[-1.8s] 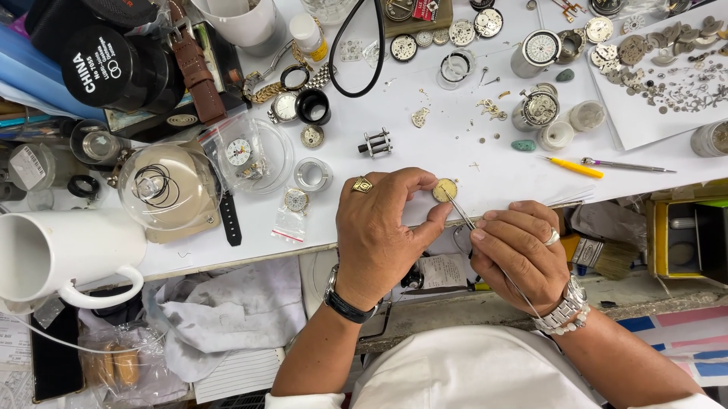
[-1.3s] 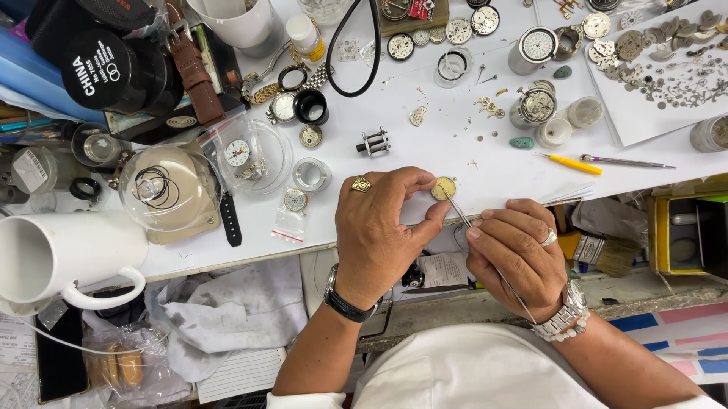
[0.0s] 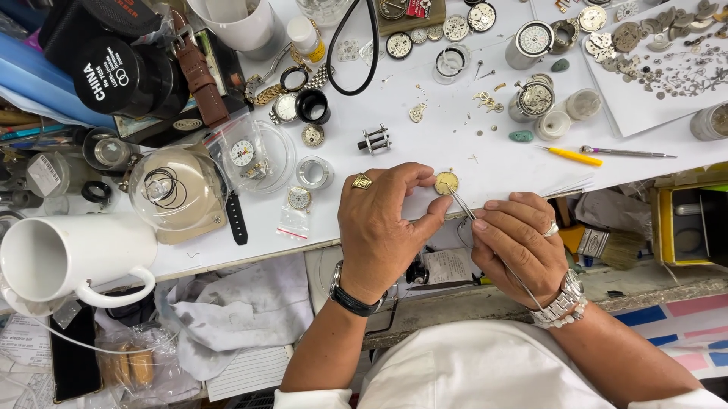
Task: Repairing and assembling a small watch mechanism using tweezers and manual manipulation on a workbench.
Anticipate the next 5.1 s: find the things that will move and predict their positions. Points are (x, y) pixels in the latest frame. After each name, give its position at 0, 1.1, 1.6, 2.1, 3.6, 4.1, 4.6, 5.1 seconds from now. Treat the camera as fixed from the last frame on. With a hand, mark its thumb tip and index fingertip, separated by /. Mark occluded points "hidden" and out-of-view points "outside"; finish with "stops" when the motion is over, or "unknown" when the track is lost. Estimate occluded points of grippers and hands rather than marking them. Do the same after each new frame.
steel tweezers: (497, 250) (505, 253) (509, 255) (500, 249) (515, 199) (505, 193) stops
left hand: (448, 197)/(431, 175) (450, 198)/(432, 172) (444, 205)/(431, 150) (437, 199)/(432, 144) (453, 200)/(431, 168) stops
right hand: (476, 228)/(470, 227) (481, 230)/(479, 225) (483, 232)/(481, 228) (475, 228)/(470, 226) (482, 193)/(476, 181) (478, 190)/(469, 186) (474, 190)/(467, 186) (477, 193)/(469, 192)

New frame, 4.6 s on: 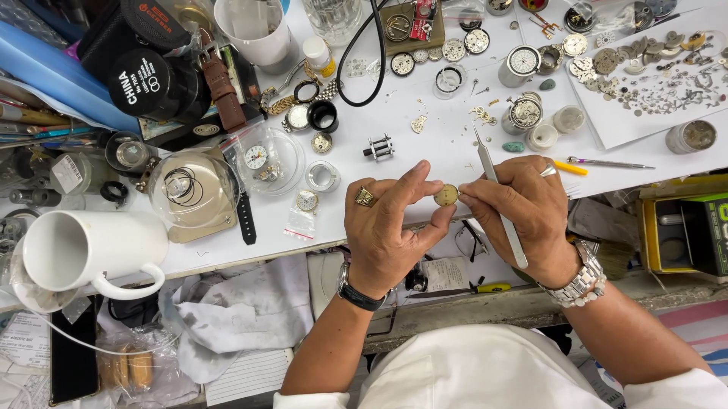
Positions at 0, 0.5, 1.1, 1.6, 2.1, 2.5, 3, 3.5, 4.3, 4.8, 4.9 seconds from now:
steel tweezers: (499, 195) (500, 197) (500, 200) (517, 205) (548, 226) (537, 225) (539, 222) (530, 231) (538, 216) (547, 209) (543, 209)
left hand: (451, 201)/(428, 165) (452, 202)/(428, 164) (453, 204)/(427, 166) (451, 201)/(428, 161) (439, 195)/(428, 147) (438, 191)/(427, 148) (444, 187)/(422, 150) (444, 189)/(420, 145) (447, 190)/(429, 145) stops
right hand: (471, 193)/(465, 189) (474, 196)/(466, 194) (476, 195)/(468, 193) (491, 199)/(486, 188) (526, 204)/(523, 200) (517, 208)/(516, 203) (524, 205)/(526, 202) (507, 215)/(511, 210) (514, 199)/(513, 192) (516, 195)/(518, 189) (516, 193)/(517, 189)

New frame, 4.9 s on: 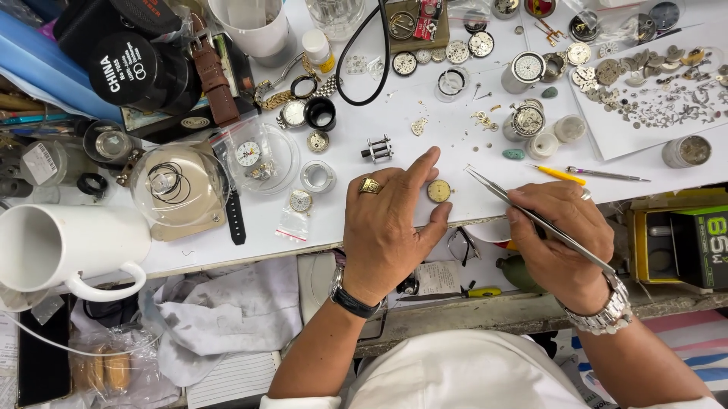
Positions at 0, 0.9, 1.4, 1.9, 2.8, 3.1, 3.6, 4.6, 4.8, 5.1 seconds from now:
steel tweezers: (541, 220) (538, 222) (527, 238) (523, 238) (512, 244) (503, 246) (500, 246) (498, 246) (498, 245) (518, 244)
left hand: (443, 198)/(432, 154) (443, 199)/(431, 154) (440, 200)/(441, 152) (440, 199)/(460, 156) (436, 195)/(419, 143) (428, 200)/(423, 143) (428, 202)/(423, 144) (428, 202)/(426, 146) (429, 202)/(425, 145) (441, 195)/(426, 149)
right hand: (515, 204)/(516, 199) (514, 204)/(512, 201) (509, 223)/(507, 223) (507, 220)/(504, 221) (505, 232)/(495, 232) (489, 232)/(483, 235) (483, 231)/(479, 234) (482, 230)/(477, 233) (483, 230)/(480, 232) (502, 229)/(505, 231)

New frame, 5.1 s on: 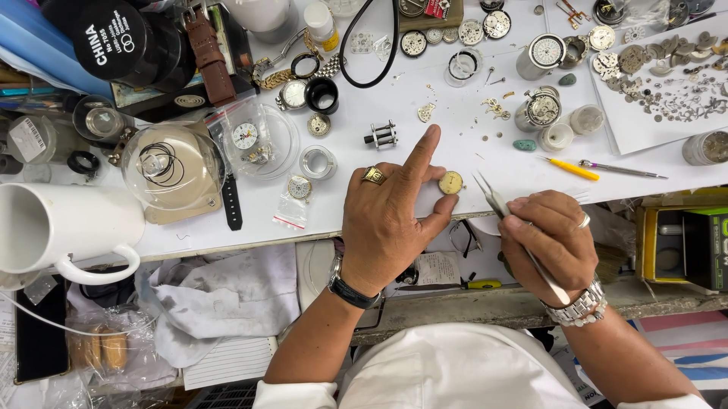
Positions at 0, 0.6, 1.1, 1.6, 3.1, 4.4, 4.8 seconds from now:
steel tweezers: (522, 239) (511, 252) (503, 245) stops
left hand: (445, 185)/(431, 137) (454, 193)/(433, 134) stops
right hand: (506, 222)/(510, 225) (490, 224)/(489, 222) (485, 220)/(482, 217) (483, 219)/(480, 216) (481, 222)/(480, 218) (487, 227)/(487, 223) (485, 228)/(486, 224)

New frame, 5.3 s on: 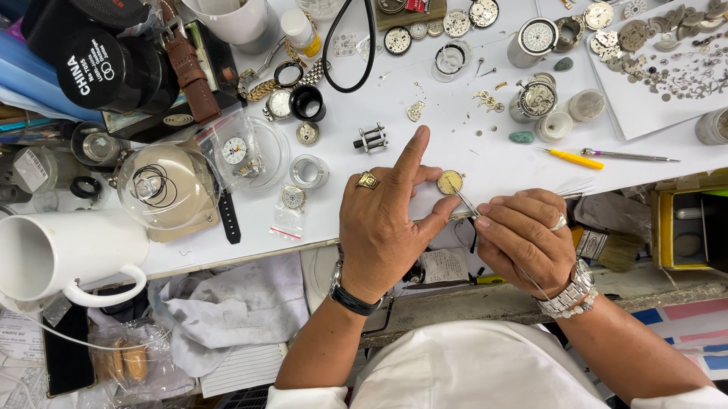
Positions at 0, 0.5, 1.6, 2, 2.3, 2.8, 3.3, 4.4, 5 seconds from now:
left hand: (454, 192)/(422, 137) (451, 192)/(461, 193) (445, 195)/(439, 167) (443, 195)/(441, 153) (444, 195)/(439, 153) (444, 196)/(438, 155) (448, 198)/(442, 150) (452, 201)/(457, 196) (449, 200)/(454, 199)

